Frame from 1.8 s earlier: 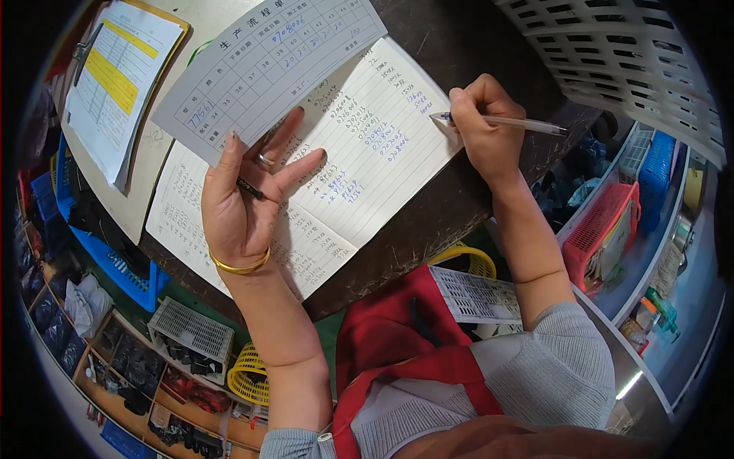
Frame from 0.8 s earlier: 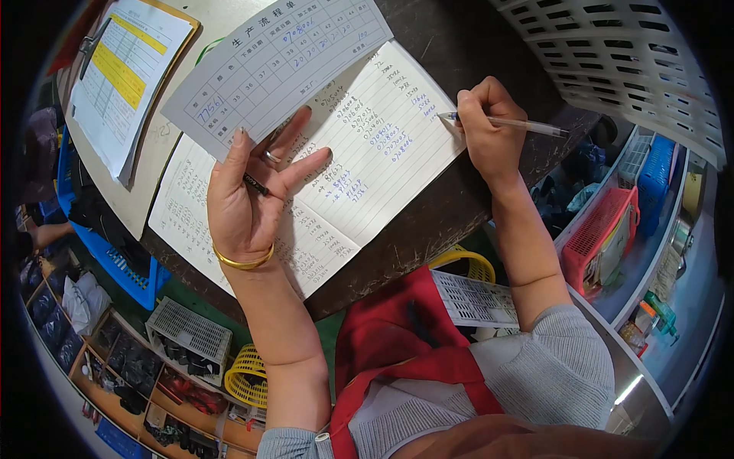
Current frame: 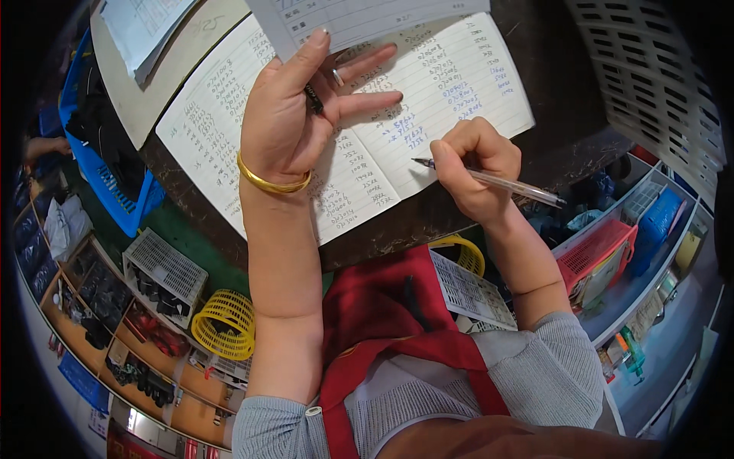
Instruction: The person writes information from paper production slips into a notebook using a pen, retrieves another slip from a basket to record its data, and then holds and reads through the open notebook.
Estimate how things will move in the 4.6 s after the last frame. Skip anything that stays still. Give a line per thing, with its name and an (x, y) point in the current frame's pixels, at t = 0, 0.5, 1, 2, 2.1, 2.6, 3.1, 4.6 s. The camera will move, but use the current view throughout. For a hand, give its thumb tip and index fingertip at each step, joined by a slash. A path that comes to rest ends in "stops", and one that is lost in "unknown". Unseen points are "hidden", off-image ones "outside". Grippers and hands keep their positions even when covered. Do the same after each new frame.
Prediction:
clear ballpoint pen: (491, 180) (497, 181) (483, 190) (477, 178) (475, 180) (479, 180) (483, 173) (448, 18)
production slip with blue handwriting: (361, 17) (391, 25) (376, 22) (385, 29) (385, 29) (387, 30) (376, 20) (440, 301)
black pen cap: (313, 100) (320, 105) (310, 113) (316, 107) (316, 107) (317, 109) (308, 114) hidden
left hand: (316, 32)/(350, 18) (331, 35)/(369, 27) (320, 39)/(356, 32) (324, 37)/(364, 28) (325, 38)/(365, 30) (326, 38)/(366, 30) (320, 40)/(355, 35) (468, 304)/(461, 298)
right hand: (432, 148)/(450, 156) (448, 143)/(463, 157) (434, 152)/(449, 163) (421, 146)/(440, 158) (424, 145)/(443, 156) (428, 141)/(447, 155) (435, 136)/(451, 154) (428, 12)/(457, 25)

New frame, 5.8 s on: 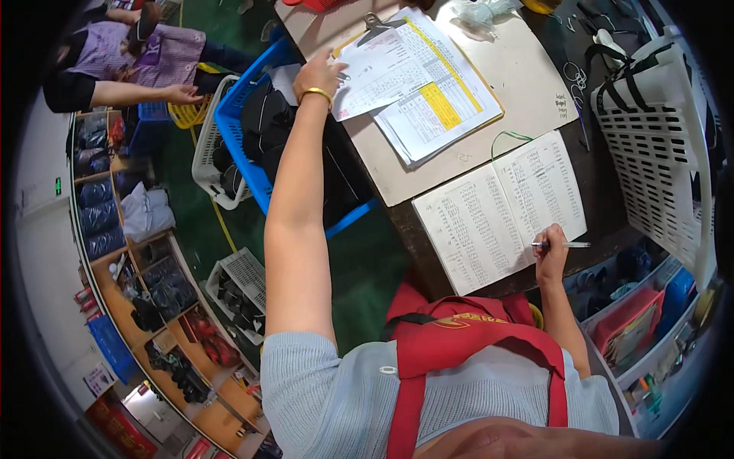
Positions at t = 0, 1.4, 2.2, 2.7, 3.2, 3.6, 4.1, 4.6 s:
clear ballpoint pen: (562, 244) (606, 170) (599, 234) stops
paper slip with shoe pictures: (376, 69) (540, 160) (520, 159) stops
left hand: (341, 69)/(329, 55) (509, 171)/(506, 168) (501, 163)/(495, 157) stops
right hand: (552, 226)/(550, 240) (592, 162)/(582, 159) (586, 216)/(586, 224) stops

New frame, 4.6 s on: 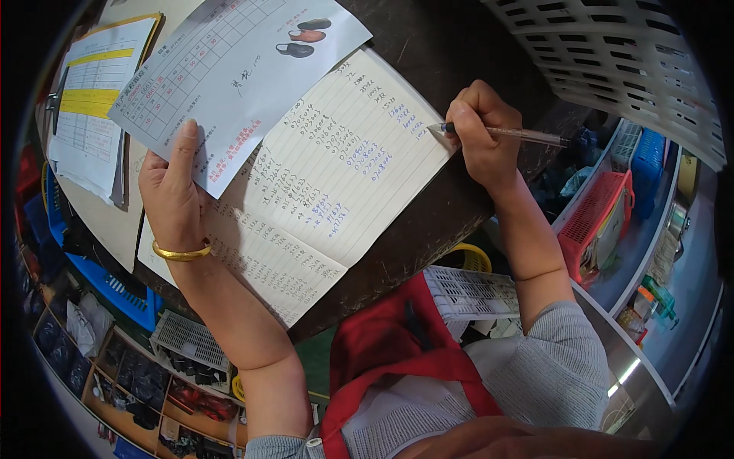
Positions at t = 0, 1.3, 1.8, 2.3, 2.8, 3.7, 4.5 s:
clear ballpoint pen: (500, 132) (445, 171) (457, 172) (447, 190) (417, 222) (406, 228) (409, 221)
paper slip with shoe pictures: (236, 80) (248, 56) (245, 79) (249, 95) (277, 119) (257, 95) (247, 83)
left hand: (186, 125)/(190, 117) (201, 104)/(210, 115) (208, 128)/(216, 125) (208, 131)/(216, 123) (209, 128)/(221, 125) (212, 129)/(219, 126) (215, 132)/(221, 128)
right hand: (453, 104)/(464, 126) (388, 161)/(393, 171) (401, 155)/(416, 162) (388, 179)/(405, 182) (358, 210)/(380, 211) stops

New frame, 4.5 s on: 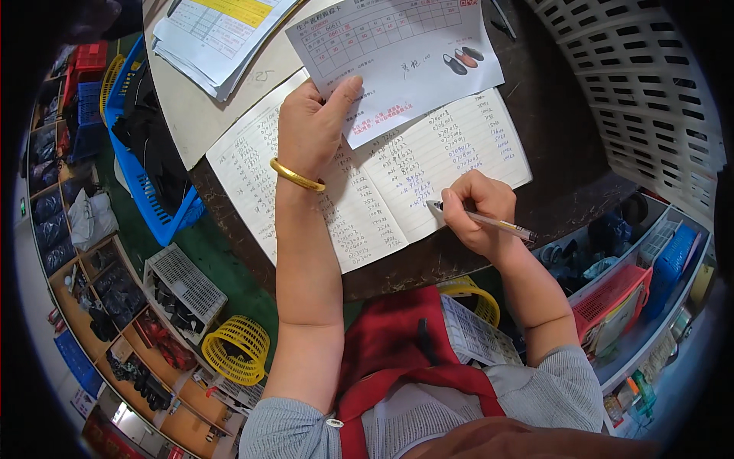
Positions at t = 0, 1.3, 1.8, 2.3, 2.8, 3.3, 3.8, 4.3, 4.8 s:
clear ballpoint pen: (482, 219) (484, 217) (484, 220) (489, 214) (489, 220) (512, 205) (525, 198) stops
paper slip with shoe pictures: (396, 60) (396, 60) (394, 63) (395, 90) (392, 65) (395, 86) (397, 63) stops
right hand: (445, 194)/(460, 204) (449, 191)/(465, 201) (450, 193)/(465, 204) (449, 186)/(465, 196) (451, 191)/(468, 202) (469, 181)/(478, 195) (492, 168)/(503, 183) (488, 166)/(499, 181) unknown

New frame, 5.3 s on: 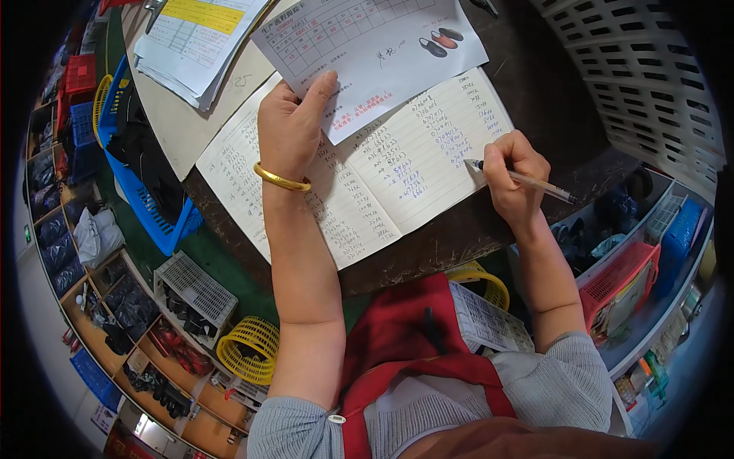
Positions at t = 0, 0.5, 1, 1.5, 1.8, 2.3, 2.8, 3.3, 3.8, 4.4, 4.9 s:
clear ballpoint pen: (522, 178) (528, 180) (528, 175) (529, 177) (528, 176) (550, 150) (582, 195) (251, 197) (227, 178) (231, 173) (191, 246)
paper slip with shoe pictures: (367, 58) (365, 61) (365, 61) (366, 62) (366, 60) (373, 15) (85, 206) (115, 211) (128, 195) (121, 206) (138, 172)
right hand: (487, 145)/(497, 161) (491, 147)/(501, 162) (492, 142)/(501, 158) (498, 142)/(505, 160) (498, 142)/(506, 158) (526, 124)/(528, 143) (577, 162)/(568, 177) (241, 178)/(251, 196) (222, 169)/(227, 183) (228, 159)/(231, 174) (186, 221)/(189, 236)

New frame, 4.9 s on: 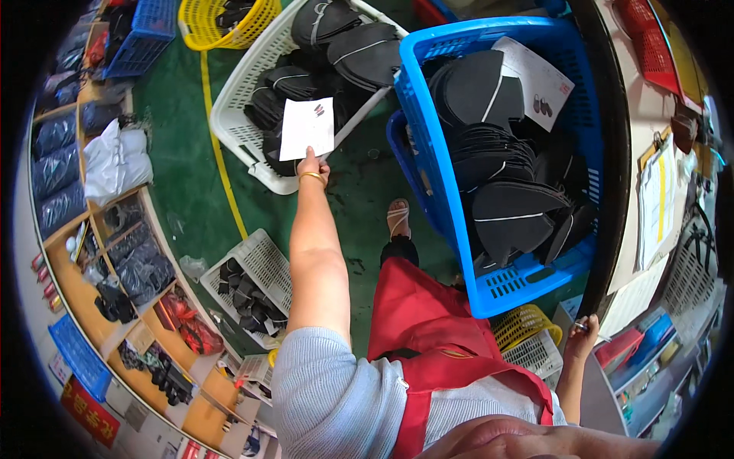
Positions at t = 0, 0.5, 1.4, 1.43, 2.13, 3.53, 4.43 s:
clear ballpoint pen: (579, 327) (560, 364) (580, 430) (582, 428) (591, 407) (593, 394) (591, 386)
paper slip with shoe pictures: (307, 127) (336, 107) stops
left hand: (310, 149)/(318, 155) (477, 341)/(484, 312) (570, 415)/(607, 390) (570, 413)/(608, 388) (587, 426)/(614, 377) (603, 391)/(610, 370) (599, 378)/(606, 361)
right hand: (594, 315)/(589, 323) (555, 358)/(555, 353) (577, 427)/(577, 423) (578, 425)/(578, 421) (582, 398)/(581, 399) (579, 385)/(580, 389) (582, 375)/(579, 380)

